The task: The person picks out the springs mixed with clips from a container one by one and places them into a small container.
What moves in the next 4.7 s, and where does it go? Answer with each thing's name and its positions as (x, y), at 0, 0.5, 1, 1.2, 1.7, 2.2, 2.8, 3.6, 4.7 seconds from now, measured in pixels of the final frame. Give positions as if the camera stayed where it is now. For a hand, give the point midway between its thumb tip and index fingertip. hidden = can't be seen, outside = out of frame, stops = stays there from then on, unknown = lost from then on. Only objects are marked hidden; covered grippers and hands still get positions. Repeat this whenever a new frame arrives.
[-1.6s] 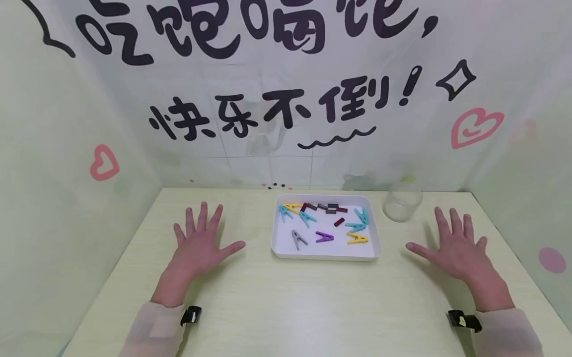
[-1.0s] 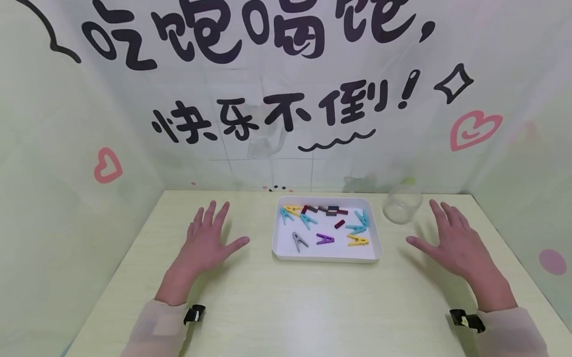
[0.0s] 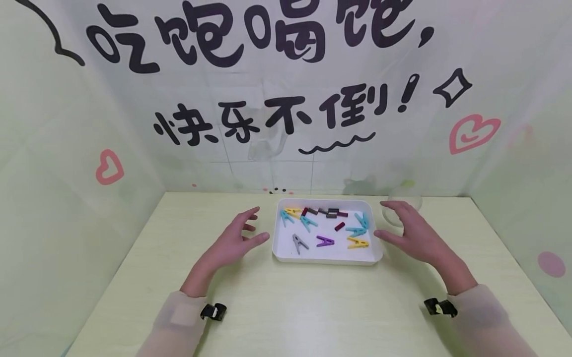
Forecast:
dark red spring: (340, 227) (340, 227) (340, 227) (340, 227) (340, 227) (339, 226) (339, 226) (348, 213) (403, 192)
left hand: (256, 221) (267, 225) stops
right hand: (370, 218) (348, 221) (336, 222) (334, 224) (331, 227) (330, 230) (330, 230) (340, 218) (392, 195)

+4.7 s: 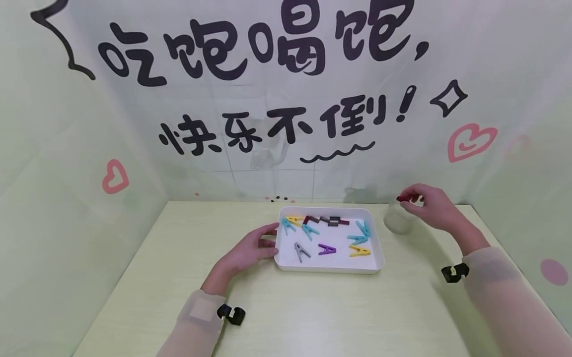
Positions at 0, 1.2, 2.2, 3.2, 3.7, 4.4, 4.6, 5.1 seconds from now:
dark red spring: (403, 198) (403, 230) stops
dark red spring: (344, 222) (344, 222) (344, 222) (344, 222) (343, 222) (345, 220) (347, 218) (355, 210)
right hand: (392, 201) (372, 198) (345, 210) (337, 224) (336, 226) (339, 224) (342, 222) (348, 214)

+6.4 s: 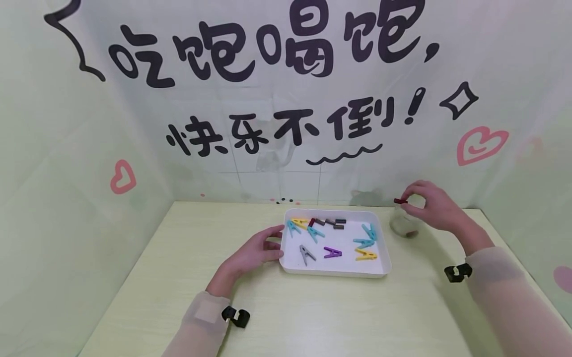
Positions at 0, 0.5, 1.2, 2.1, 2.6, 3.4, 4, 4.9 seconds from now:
dark red spring: (400, 201) (413, 205) (401, 223) hidden hidden hidden hidden hidden
brown spring: (338, 227) (338, 227) (338, 227) (338, 227) (338, 227) (338, 227) (338, 227) (344, 217)
right hand: (394, 205) (406, 209) (398, 201) (366, 206) (350, 214) (335, 225) (330, 231) (337, 219)

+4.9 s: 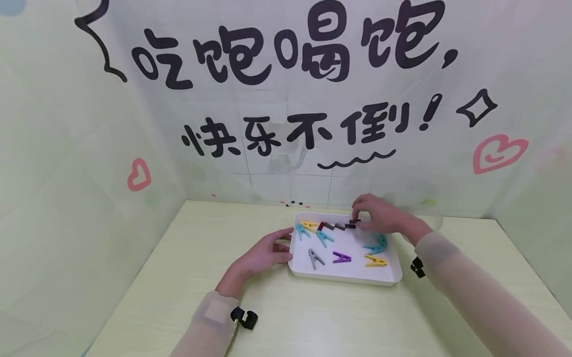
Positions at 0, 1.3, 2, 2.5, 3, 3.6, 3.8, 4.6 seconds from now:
brown spring: (355, 221) (393, 206) (418, 206) (428, 210) hidden hidden hidden hidden
right hand: (347, 224) (385, 209) (410, 210) (420, 214) (413, 211) (391, 205) (383, 206) (356, 220)

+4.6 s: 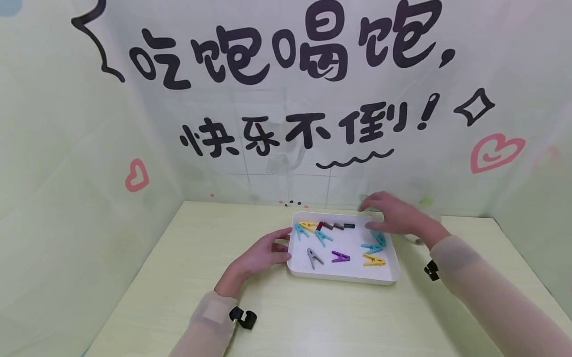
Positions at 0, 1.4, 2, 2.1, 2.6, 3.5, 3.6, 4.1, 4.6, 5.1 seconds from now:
black spring: (349, 225) (352, 231) (353, 230) (355, 229) (360, 223) (380, 211) (385, 210) (406, 206) (422, 210) hidden
right hand: (355, 220) (345, 233) (349, 233) (349, 231) (355, 226) (374, 215) (378, 213) (400, 210) (415, 214) (412, 210)

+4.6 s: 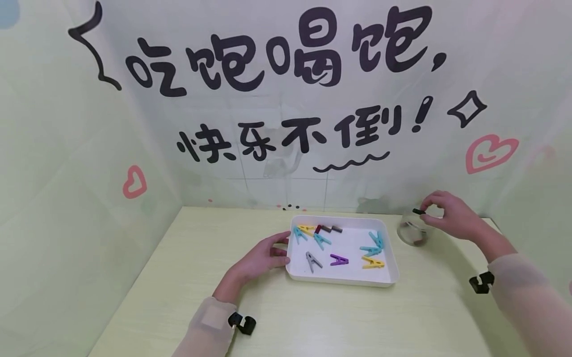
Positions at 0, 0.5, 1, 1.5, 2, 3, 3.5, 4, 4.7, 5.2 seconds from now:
right hand: (412, 215) (409, 211) (397, 208) (374, 208) (350, 213) (328, 233) (328, 234) (330, 233) (333, 232) (337, 226)

